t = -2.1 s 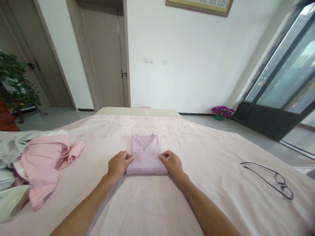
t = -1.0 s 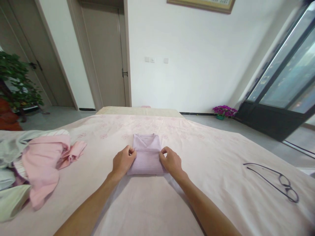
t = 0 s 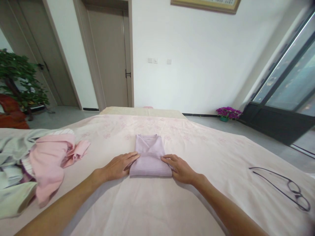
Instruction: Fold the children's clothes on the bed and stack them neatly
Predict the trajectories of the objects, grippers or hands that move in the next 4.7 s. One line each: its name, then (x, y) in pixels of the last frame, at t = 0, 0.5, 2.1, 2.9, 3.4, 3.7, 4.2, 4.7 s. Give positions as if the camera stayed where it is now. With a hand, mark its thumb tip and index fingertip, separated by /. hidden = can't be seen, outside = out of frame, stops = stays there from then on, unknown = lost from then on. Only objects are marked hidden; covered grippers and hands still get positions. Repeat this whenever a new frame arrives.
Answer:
lilac ribbed child's top: (150, 158) (151, 156) (148, 157) (151, 160) (150, 159) (150, 157) (150, 164) (151, 177)
left hand: (130, 168)/(141, 156) (136, 165)/(142, 155) (138, 151)/(132, 151) (126, 167)/(138, 164) (139, 174)/(143, 171) (129, 168)/(133, 161) (132, 183)/(136, 152) (140, 151)/(143, 150)
right hand: (172, 170)/(160, 159) (171, 176)/(162, 158) (159, 151)/(161, 151) (177, 167)/(167, 163) (156, 178)/(151, 166) (151, 168)/(144, 163) (160, 159)/(155, 155) (158, 163)/(153, 158)

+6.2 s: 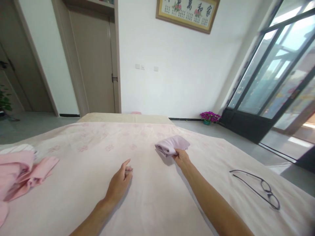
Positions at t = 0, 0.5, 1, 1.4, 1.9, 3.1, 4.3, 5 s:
left hand: (131, 172)/(129, 160) (132, 173)/(135, 165) (133, 174)/(137, 170) (133, 174)/(138, 173) (134, 173)/(138, 173) (98, 178)/(106, 169) outside unknown

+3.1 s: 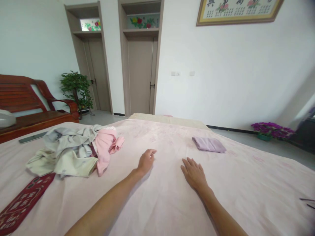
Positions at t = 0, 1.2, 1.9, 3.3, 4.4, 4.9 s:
pale grey striped long-sleeve shirt: (73, 138) (86, 131) hidden (157, 167) (164, 147) (189, 150)
left hand: (152, 156)/(156, 152) (79, 115)/(80, 112) unknown
right hand: (183, 166)/(183, 160) (185, 167)/(185, 161) (190, 166)/(188, 159) (177, 170)/(175, 155) (196, 154)/(191, 154) (287, 124)/(279, 129)

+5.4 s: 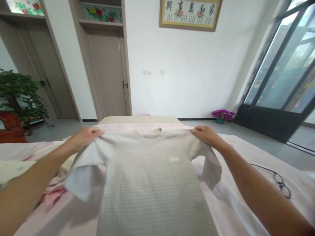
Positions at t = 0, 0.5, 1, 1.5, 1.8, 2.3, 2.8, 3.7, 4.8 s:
pale grey striped long-sleeve shirt: (153, 180) (151, 178) (152, 178) (152, 178) (152, 178) (152, 180) (153, 179) (153, 179) (149, 186)
right hand: (191, 131)/(194, 135) (180, 144)/(181, 146) (155, 153)/(154, 147) (195, 150)/(194, 151) (199, 163)/(200, 164) (204, 148)/(206, 146) (176, 156)/(177, 149) (170, 148)/(168, 145) (155, 152)/(156, 145)

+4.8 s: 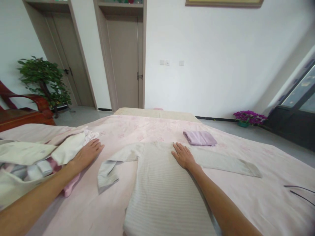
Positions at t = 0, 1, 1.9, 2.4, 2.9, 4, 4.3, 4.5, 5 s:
pale grey striped long-sleeve shirt: (165, 187) (163, 186) (165, 191) (165, 191) (169, 196) (165, 179) (165, 185) stops
left hand: (97, 150)/(105, 149) (113, 142)/(112, 141) (93, 142)/(96, 137) (126, 193)/(125, 201) (131, 215)/(112, 230) (143, 139)/(142, 137) (158, 149)/(154, 142) (155, 151)/(153, 145) (163, 184)/(160, 171)
right hand: (173, 152)/(174, 144) (173, 152)/(174, 144) (173, 152)/(174, 145) (188, 159)/(187, 150) (201, 163)/(198, 163) (180, 141)/(179, 140) (171, 149)/(175, 142) (172, 149)/(177, 143) (168, 167)/(173, 157)

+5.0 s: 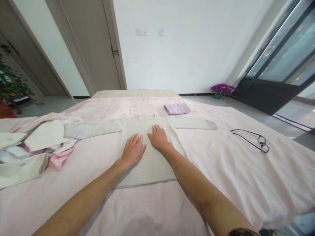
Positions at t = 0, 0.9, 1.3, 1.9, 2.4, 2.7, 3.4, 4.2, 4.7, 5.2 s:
left hand: (145, 145)/(142, 137) (139, 151)/(138, 140) (138, 139)/(137, 139) (139, 126)/(134, 121) (139, 126)/(135, 121) (139, 126)/(135, 121) (138, 127)/(135, 121) (137, 127)/(134, 121) (109, 127)/(108, 122) unknown
right hand: (149, 133)/(153, 125) (148, 132)/(151, 125) (157, 129)/(162, 122) (158, 123)/(161, 120) (152, 120)/(155, 115) (162, 117)/(160, 116) (194, 122)/(196, 118) (148, 128)/(149, 121) stops

